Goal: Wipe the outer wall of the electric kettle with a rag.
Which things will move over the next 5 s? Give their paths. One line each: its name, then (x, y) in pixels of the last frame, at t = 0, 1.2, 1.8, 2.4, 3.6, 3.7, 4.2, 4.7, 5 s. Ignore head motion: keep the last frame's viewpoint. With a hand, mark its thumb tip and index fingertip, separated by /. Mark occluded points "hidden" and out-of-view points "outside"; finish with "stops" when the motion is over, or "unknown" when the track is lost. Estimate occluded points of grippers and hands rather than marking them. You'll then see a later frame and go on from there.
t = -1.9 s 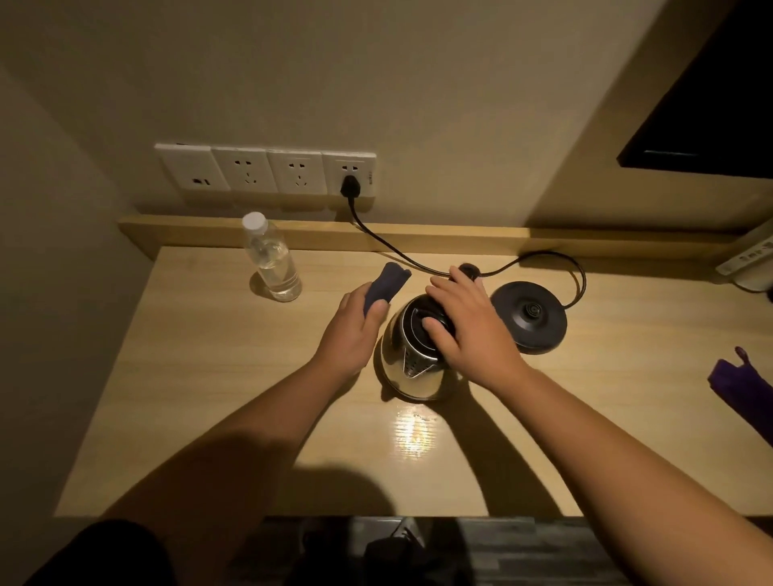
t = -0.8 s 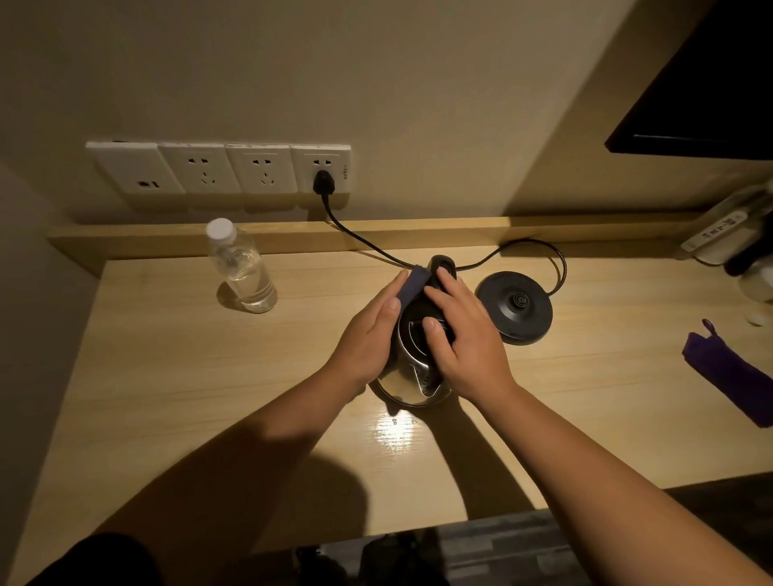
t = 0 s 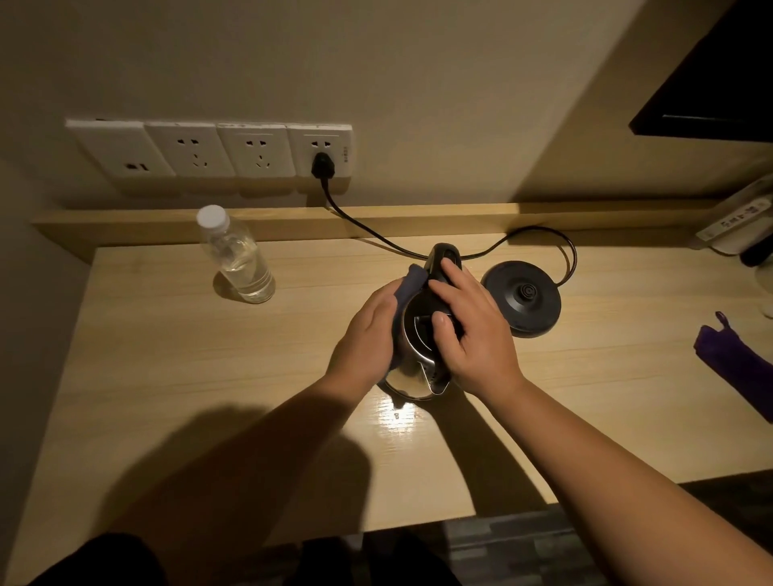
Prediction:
dark blue rag: (405, 296) (413, 290) (388, 314) (401, 296) (386, 320) (391, 319) (387, 334) (378, 322) (385, 328)
left hand: (394, 289)/(414, 277) (395, 299)/(409, 273) (373, 313)/(387, 297) (386, 293)/(406, 278) (373, 316)/(387, 308) (381, 316)/(392, 312) (371, 316)/(379, 299) (367, 313)/(387, 304) (368, 319)/(377, 297)
right hand: (437, 309)/(429, 278) (434, 304)/(430, 272) (439, 304)/(438, 275) (425, 310)/(419, 286) (450, 301)/(448, 287) (454, 300)/(454, 285) (416, 319)/(448, 285) (415, 297)/(443, 277) (417, 290)/(448, 277)

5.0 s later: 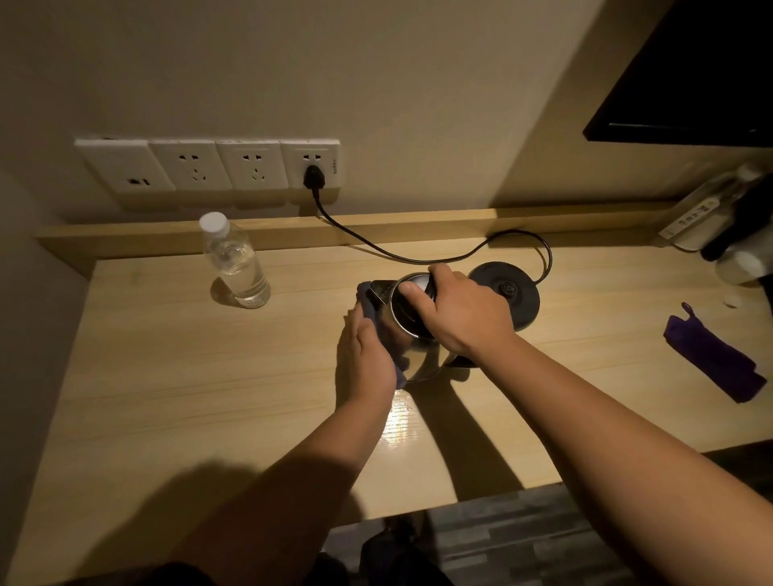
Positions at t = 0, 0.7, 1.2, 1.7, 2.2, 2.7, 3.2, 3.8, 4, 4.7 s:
stainless steel electric kettle: (413, 332) (418, 325) (427, 322) (427, 317) (425, 321) (420, 322) (419, 325) (416, 327) (414, 327) (423, 327)
dark blue rag: (376, 321) (371, 320) (391, 288) (382, 309) (381, 301) (387, 282) (377, 301) (377, 325) (375, 322) (396, 312)
left hand: (360, 313)/(368, 294) (362, 321)/(359, 304) (386, 307)/(376, 277) (375, 307)/(377, 289) (373, 288)/(384, 278) (377, 289)/(380, 266) (371, 308)/(369, 285) (372, 325)/(374, 304) (367, 324)/(359, 306) (385, 306)/(384, 274)
right hand: (403, 281)/(432, 272) (424, 272)/(438, 261) (426, 271)/(442, 259) (431, 271)/(450, 263) (411, 268)/(411, 248) (430, 259)/(415, 251) (438, 266)/(422, 257) stops

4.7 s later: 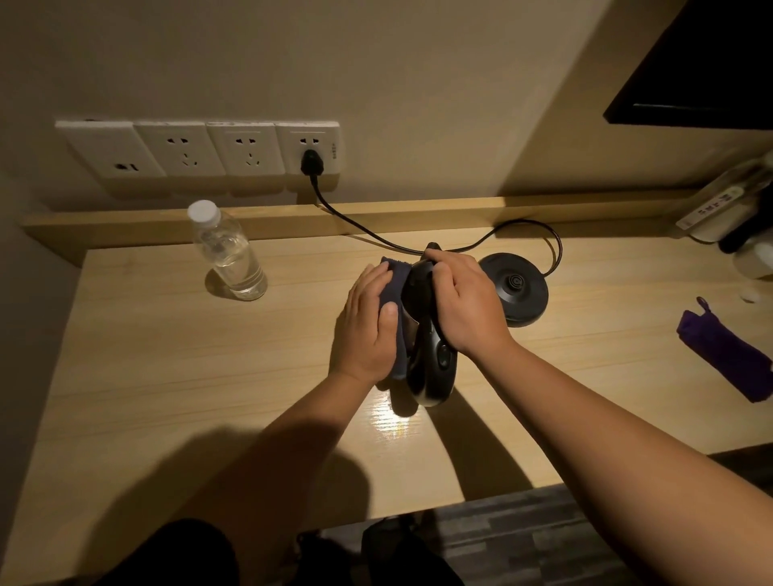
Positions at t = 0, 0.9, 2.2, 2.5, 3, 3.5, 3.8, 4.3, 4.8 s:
dark blue rag: (397, 307) (415, 276) (381, 321) (360, 324) (282, 373) (223, 442) (260, 443) (293, 452) (297, 451)
left hand: (386, 301)/(385, 267) (392, 270)/(397, 243) (372, 278)/(384, 295) (349, 285)/(363, 297) (292, 323)/(312, 333) (239, 460)/(265, 424) (219, 448)/(244, 431) (242, 452)/(261, 438) (234, 494)/(251, 476)
right hand: (444, 261)/(428, 249) (454, 256)/(440, 243) (449, 256)/(432, 244) (445, 254)/(425, 245) (340, 308)/(327, 260) (263, 423)/(270, 413) (302, 447)/(304, 435) (334, 459)/(325, 447) (333, 466)/(331, 452)

